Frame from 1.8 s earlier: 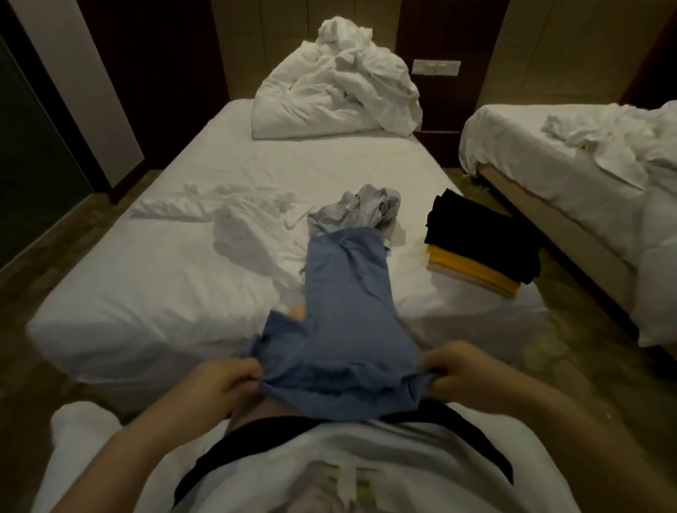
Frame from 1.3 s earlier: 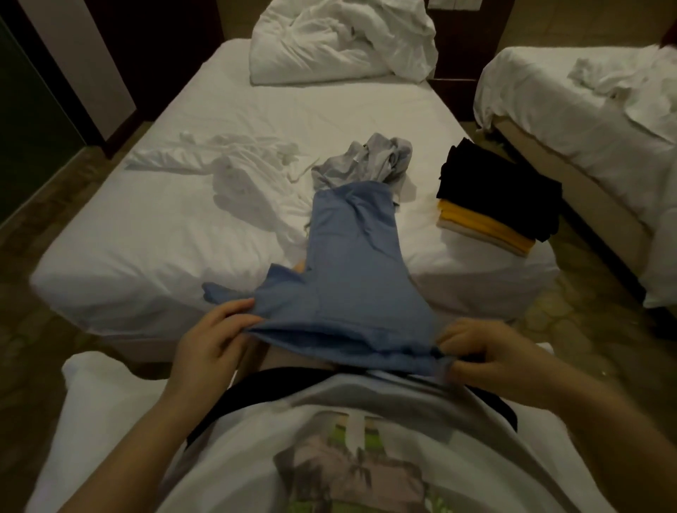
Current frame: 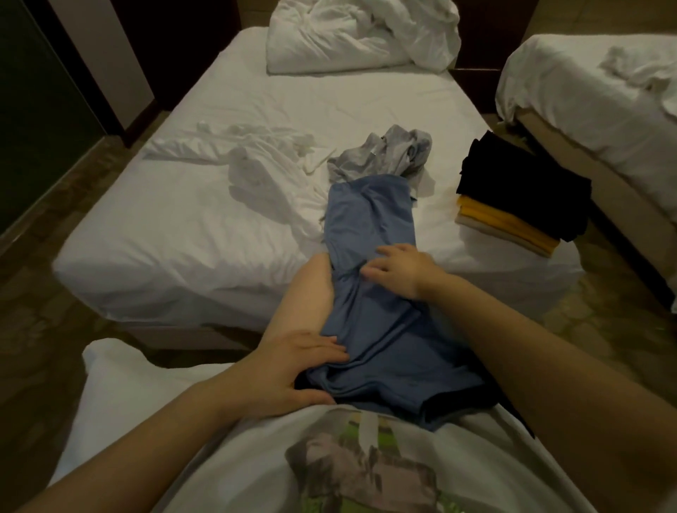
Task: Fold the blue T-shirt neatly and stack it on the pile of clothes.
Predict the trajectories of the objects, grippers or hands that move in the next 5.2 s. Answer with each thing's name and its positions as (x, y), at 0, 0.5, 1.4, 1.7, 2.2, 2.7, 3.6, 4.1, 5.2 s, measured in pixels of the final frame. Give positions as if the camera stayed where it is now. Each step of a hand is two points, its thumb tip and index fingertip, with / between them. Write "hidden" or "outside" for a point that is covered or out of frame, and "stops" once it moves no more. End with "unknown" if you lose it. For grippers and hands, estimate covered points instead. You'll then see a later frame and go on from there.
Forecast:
blue T-shirt: (379, 307) (380, 301) (383, 289) (388, 290) (403, 283) (385, 265) (386, 267) (380, 264) (388, 254)
left hand: (340, 399)/(354, 351) (343, 384)/(351, 352) (345, 357)/(356, 358) (347, 357)/(340, 354) (359, 276)/(369, 266) (343, 224)/(357, 238) (354, 231)/(350, 225) (368, 262)/(341, 260) (353, 283)/(345, 270)
right hand: (358, 271)/(360, 267) (434, 434)/(398, 364) (431, 356)/(424, 359) (437, 351)/(443, 371) (440, 263)/(437, 266) (408, 211)/(417, 220) (414, 223)/(421, 220) (408, 256)/(423, 252) (436, 290)/(439, 283)

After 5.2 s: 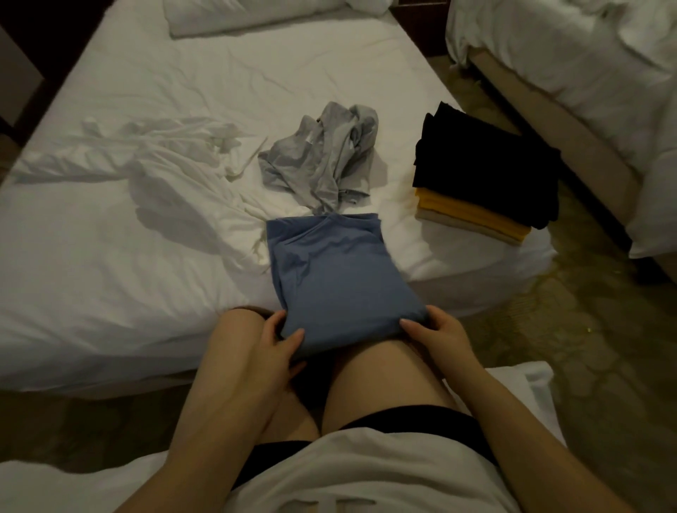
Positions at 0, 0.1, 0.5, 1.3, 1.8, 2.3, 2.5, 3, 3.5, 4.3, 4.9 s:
blue T-shirt: (341, 283) (341, 284) (341, 285) (343, 296) (342, 295) (337, 285) (339, 281) (332, 253) (334, 253) (358, 239) (520, 127)
left hand: (303, 328)/(293, 308) (309, 325)/(298, 305) (317, 346)/(315, 317) (313, 367)/(322, 343) (303, 364)/(309, 354) (287, 340)/(292, 334) (285, 322)/(285, 326) (270, 221)/(275, 229) (279, 217)/(268, 224) (306, 219)/(289, 216) (477, 90)/(478, 75)
right hand: (401, 322)/(403, 312) (403, 323)/(416, 304) (408, 329)/(413, 306) (419, 339)/(415, 325) (418, 341)/(413, 330) (416, 334)/(413, 324) (416, 311)/(415, 310) (385, 213)/(378, 221) (378, 205)/(385, 211) (399, 201)/(399, 202) (587, 101)/(581, 110)

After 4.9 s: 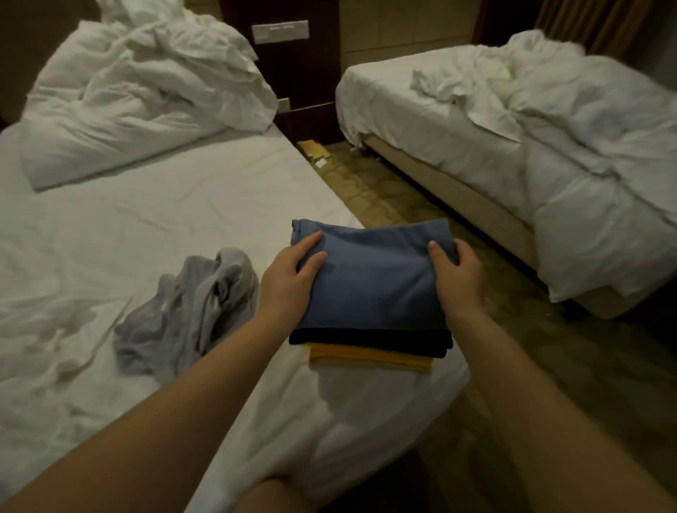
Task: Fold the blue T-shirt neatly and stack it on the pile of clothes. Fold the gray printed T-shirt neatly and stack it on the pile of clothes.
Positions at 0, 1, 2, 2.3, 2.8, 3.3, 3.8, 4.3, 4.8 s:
blue T-shirt: (373, 277) (360, 297) stops
gray printed T-shirt: (188, 315) (188, 315) (151, 317) (79, 348) outside hidden outside outside hidden
left hand: (318, 247)/(318, 227) (250, 300)/(239, 283) (128, 370)/(121, 351) (43, 344)/(10, 296) outside unknown
right hand: (431, 237)/(431, 243) (312, 286)/(326, 265) (157, 302)/(165, 316) (29, 282)/(44, 303) unknown

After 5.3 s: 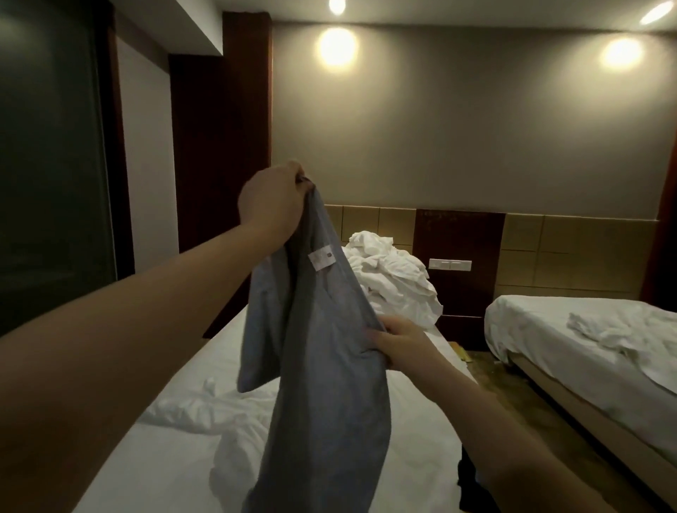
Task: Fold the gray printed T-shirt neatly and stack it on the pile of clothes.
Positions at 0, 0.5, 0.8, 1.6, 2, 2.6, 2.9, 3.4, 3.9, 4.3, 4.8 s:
gray printed T-shirt: (323, 376) (337, 397) (337, 386) (344, 406) (351, 381) (354, 374) (358, 416) outside outside outside outside
left hand: (307, 170)/(302, 171) (262, 242)/(257, 249) (268, 255)/(269, 270) (270, 268)/(273, 277) (254, 229)/(261, 236) (272, 216)/(274, 227) (300, 298)/(301, 313) (325, 434)/(329, 433) (340, 438)/(338, 433) (337, 449)/(347, 442) (350, 435)/(363, 430)
right hand: (355, 327)/(351, 330) (406, 304)/(398, 308) (420, 252)/(415, 258) (442, 264)/(439, 276) (455, 237)/(454, 253) (444, 220)/(444, 236) (437, 268)/(433, 283) (337, 430)/(337, 458) (338, 435)/(331, 456) (338, 449)/(349, 449) (353, 436)/(344, 413)

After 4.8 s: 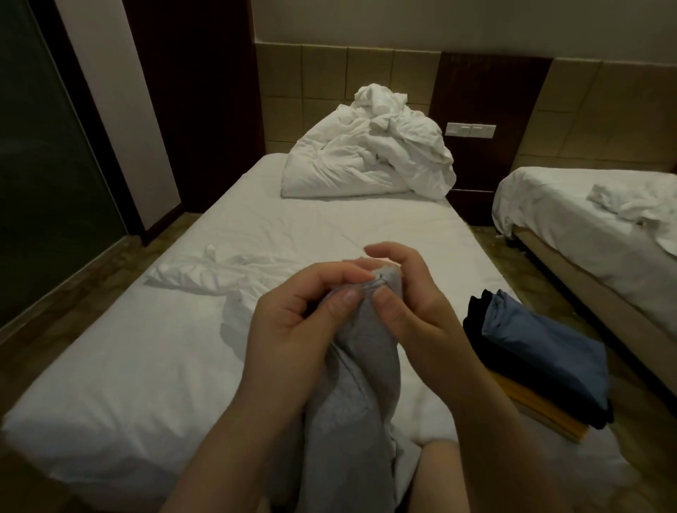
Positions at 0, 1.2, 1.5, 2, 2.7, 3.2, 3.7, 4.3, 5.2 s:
gray printed T-shirt: (349, 418) (441, 189) (424, 223) (410, 264) (414, 292) (395, 279) (415, 220) (491, 245) (400, 236)
left hand: (368, 288)/(389, 280) (432, 13)/(416, 78) (393, 88)/(385, 127) (383, 146)/(367, 148) (348, 183)/(344, 197) (338, 173)/(305, 172) (325, 42)/(294, 72) (361, 165)/(360, 191) outside/(275, 15)
right hand: (372, 289)/(358, 263) outside outside outside (493, 163)/(502, 152) (494, 83)/(484, 86) outside (517, 32)/(513, 9) (534, 37)/(540, 45)

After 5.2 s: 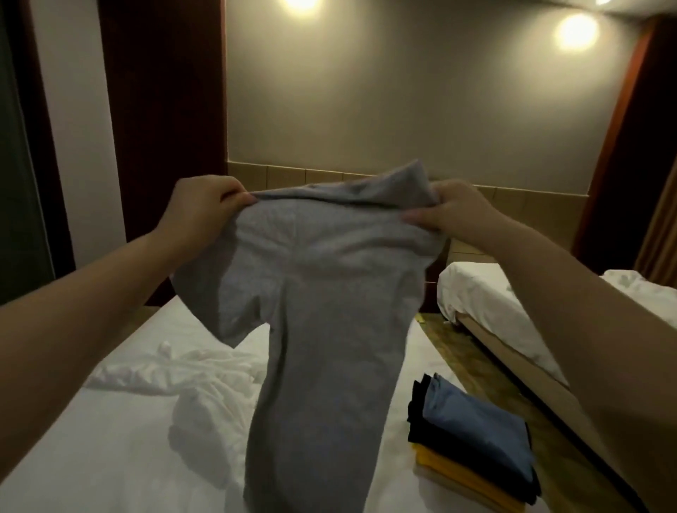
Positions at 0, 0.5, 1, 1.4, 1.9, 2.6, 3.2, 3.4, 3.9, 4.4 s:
gray printed T-shirt: (333, 333) (320, 326) (350, 358) (346, 294) (354, 234) outside outside outside outside outside
left hand: (251, 190)/(251, 197) (243, 179)/(247, 187) (264, 252)/(259, 256) (285, 207)/(289, 205) (288, 211)/(282, 219) outside outside outside outside outside
right hand: (399, 219)/(404, 222) (420, 204)/(417, 201) (408, 228)/(405, 232) (389, 191)/(400, 198) (401, 210)/(406, 211) outside outside outside outside outside

